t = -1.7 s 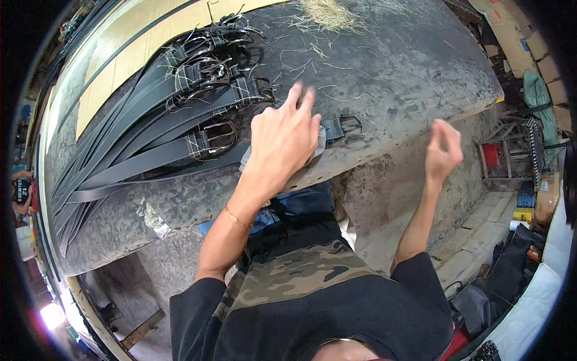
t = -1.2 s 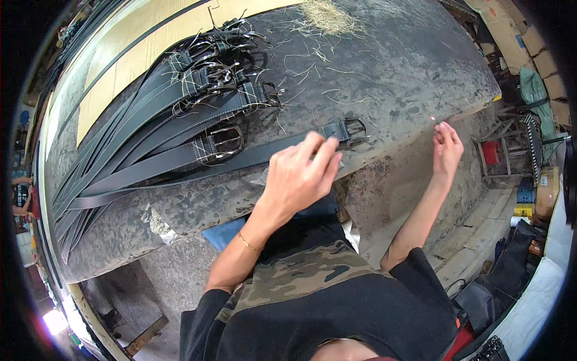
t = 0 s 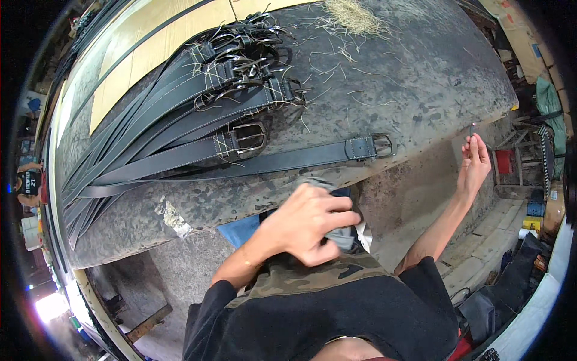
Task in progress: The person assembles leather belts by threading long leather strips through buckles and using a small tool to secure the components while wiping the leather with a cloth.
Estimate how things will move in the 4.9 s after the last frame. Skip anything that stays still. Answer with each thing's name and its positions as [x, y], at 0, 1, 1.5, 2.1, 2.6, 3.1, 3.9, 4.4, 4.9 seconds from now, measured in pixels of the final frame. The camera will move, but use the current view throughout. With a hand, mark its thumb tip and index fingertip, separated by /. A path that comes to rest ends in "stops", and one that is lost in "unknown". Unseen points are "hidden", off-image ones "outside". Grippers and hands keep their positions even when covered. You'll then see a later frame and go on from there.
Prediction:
black leather belt with buckle: [252, 165] [169, 183] [87, 44] [154, 41] [155, 38] [149, 38] stops
black leather belt with buckle: [153, 165] [153, 165] [153, 165] [153, 165] [153, 165] [153, 165] [162, 177] [191, 168] [199, 174]
small grey cloth: [335, 226] [169, 154] hidden [95, 109] [100, 103] [78, 147] [204, 171] [255, 134] [264, 144]
small green tool with glowing tip: [472, 131] [487, 48] outside outside outside outside [443, 88] [438, 105] [355, 115]
left hand: [332, 243]/[350, 219] [219, 157]/[214, 141] unknown
right hand: [473, 138]/[473, 132] [487, 61]/[485, 58] outside outside outside outside [449, 91]/[449, 83] [441, 116]/[440, 106] [366, 117]/[365, 113]

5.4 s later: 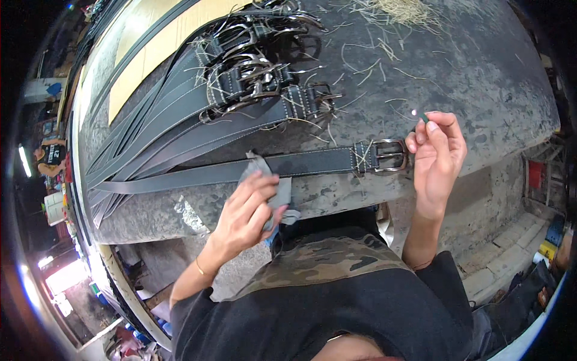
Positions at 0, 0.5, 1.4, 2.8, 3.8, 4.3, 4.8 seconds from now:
black leather belt with buckle: [225, 171] [216, 178] [229, 173] [228, 173] [197, 186] [185, 195] [203, 184]
small grey cloth: [273, 190] [351, 153] [342, 194] [351, 187] [352, 171] [338, 192] [339, 187]
small green tool with glowing tip: [423, 116] [415, 107] [417, 132] [374, 150] [389, 126] [469, 137] [508, 146]
left hand: [288, 208]/[269, 212] [357, 156]/[347, 142] [352, 169]/[350, 156] [347, 166]/[359, 156] [357, 144]/[358, 140] [344, 163]/[335, 148] [348, 163]/[334, 143]
right hand: [429, 125]/[429, 119] [425, 116]/[425, 108] [422, 136]/[426, 131] [386, 154]/[390, 149] [397, 127]/[396, 125] [502, 157]/[506, 153] [511, 156]/[513, 150]

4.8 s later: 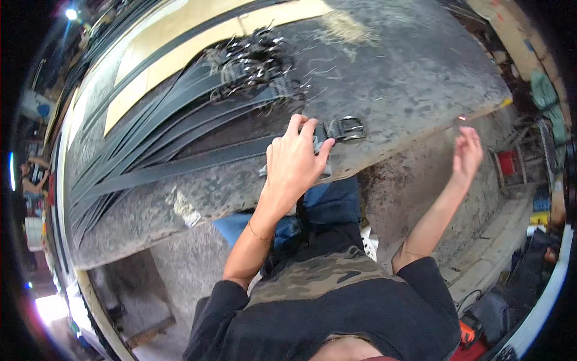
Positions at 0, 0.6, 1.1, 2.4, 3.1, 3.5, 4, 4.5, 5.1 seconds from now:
black leather belt with buckle: [203, 162] [211, 156] [217, 153] [208, 152] [215, 151] [214, 150] [215, 152] [212, 153] [216, 156]
small grey cloth: [319, 162] [275, 167] [272, 168] [271, 161] [272, 163] [271, 163] [330, 151] [272, 163] [273, 165]
small green tool with glowing tip: [463, 122] [413, 102] [353, 135] [352, 106] [331, 125] [331, 126] [388, 98] [355, 108] [334, 138]
left hand: [324, 140]/[311, 127] [328, 154]/[336, 140] [326, 160]/[328, 148] [322, 152]/[333, 136] [321, 159]/[332, 142] [322, 159]/[333, 140] [320, 131]/[323, 106] [329, 156]/[329, 146] [323, 175]/[325, 157]
right hand: [466, 128]/[468, 125] [420, 108]/[418, 100] [359, 134]/[361, 132] [363, 106]/[361, 100] [340, 122]/[335, 114] [339, 122]/[335, 115] [397, 97]/[394, 89] [367, 106]/[363, 100] [340, 136]/[337, 130]

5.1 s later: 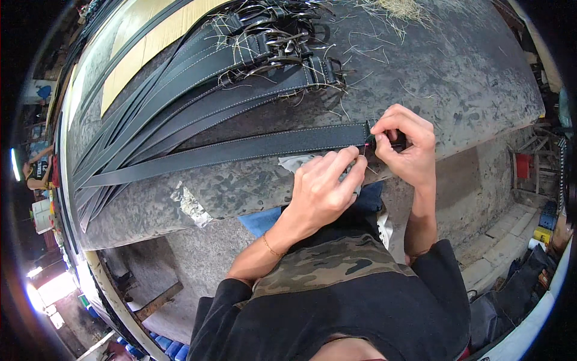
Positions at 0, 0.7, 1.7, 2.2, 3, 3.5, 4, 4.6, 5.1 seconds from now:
black leather belt with buckle: [225, 152] [218, 156] [220, 165] [229, 159] stops
small green tool with glowing tip: [371, 138] [390, 118] [415, 94] [390, 114] [390, 119] [399, 115] [374, 123] [373, 123] [377, 141]
left hand: [353, 179]/[360, 161] [357, 165]/[365, 149] [375, 145]/[370, 125] [370, 155]/[380, 144] [368, 160]/[379, 145] [369, 139]/[370, 127] [354, 167]/[367, 145] [355, 171]/[367, 150] [356, 190]/[368, 173]
right hand: [378, 135]/[377, 130] [399, 114]/[400, 108] [426, 98]/[424, 88] [402, 111]/[401, 104] [398, 118]/[399, 114] [411, 111]/[410, 110] [382, 117]/[381, 111] [383, 122]/[383, 116] [386, 136]/[387, 132]

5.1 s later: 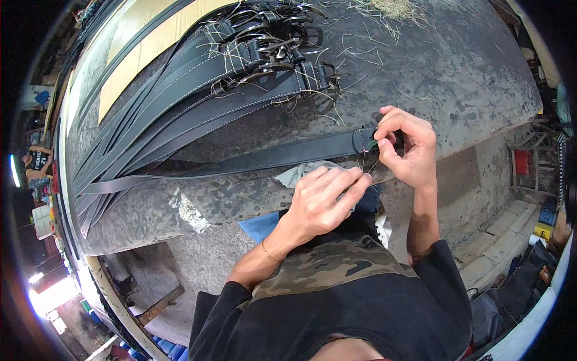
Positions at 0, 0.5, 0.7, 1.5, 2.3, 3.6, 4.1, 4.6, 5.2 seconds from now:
black leather belt with buckle: [225, 166] [222, 168] [220, 170] [243, 162] [242, 164] [258, 186] [216, 166] [194, 188] [200, 175]
small grey cloth: [299, 173] [299, 173] [301, 173] [300, 176] [299, 175] [284, 149] [247, 154] [223, 186] [351, 61]
small green tool with glowing tip: [371, 144] [370, 146] [380, 139] [385, 143] [389, 138] hidden [490, 120] [502, 133] [519, 138]
left hand: [352, 194]/[363, 177] [352, 194]/[363, 177] [353, 197]/[365, 180] [362, 190]/[376, 170] [359, 195]/[373, 175] [319, 131]/[308, 119] [332, 151]/[322, 129] [309, 172]/[295, 153] [385, 84]/[391, 70]
right hand: [381, 139]/[382, 136] [379, 141]/[380, 138] [390, 132]/[391, 130] [394, 140]/[395, 135] [397, 133]/[398, 127] [493, 134]/[493, 131] [496, 126]/[496, 125] [506, 142]/[507, 137] [519, 141]/[518, 132]

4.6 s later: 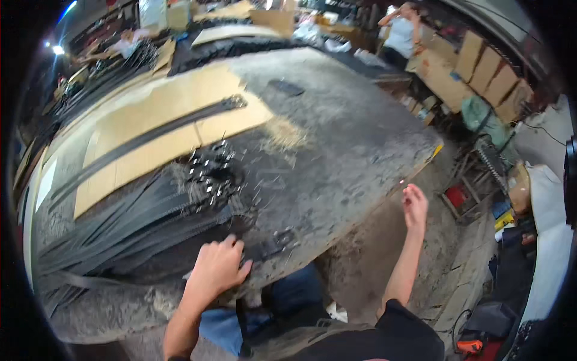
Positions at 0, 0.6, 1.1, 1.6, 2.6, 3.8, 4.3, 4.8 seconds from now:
black leather belt with buckle: [167, 279] [169, 272] [169, 272] [169, 272] [179, 261] [132, 192] [136, 117] [142, 145]
small grey cloth: [190, 275] [267, 183] [264, 218] [262, 259] [257, 258] [80, 259] [27, 180] [77, 193]
small green tool with glowing tip: [404, 185] [420, 178] [397, 181] [400, 180] [345, 148] hidden [275, 72] [281, 79]
left hand: [251, 262]/[238, 250] [292, 192]/[296, 181] [304, 198]/[302, 182] [261, 252]/[251, 237] [259, 240]/[252, 235] [74, 253]/[69, 240] [27, 187]/[25, 174] [71, 201]/[70, 185]
right hand: [410, 189]/[410, 185] [419, 180]/[418, 175] [398, 173]/[395, 170] [398, 171]/[394, 165] [347, 138]/[344, 141] [395, 55]/[395, 50] [276, 64]/[280, 68] [278, 75]/[283, 80]

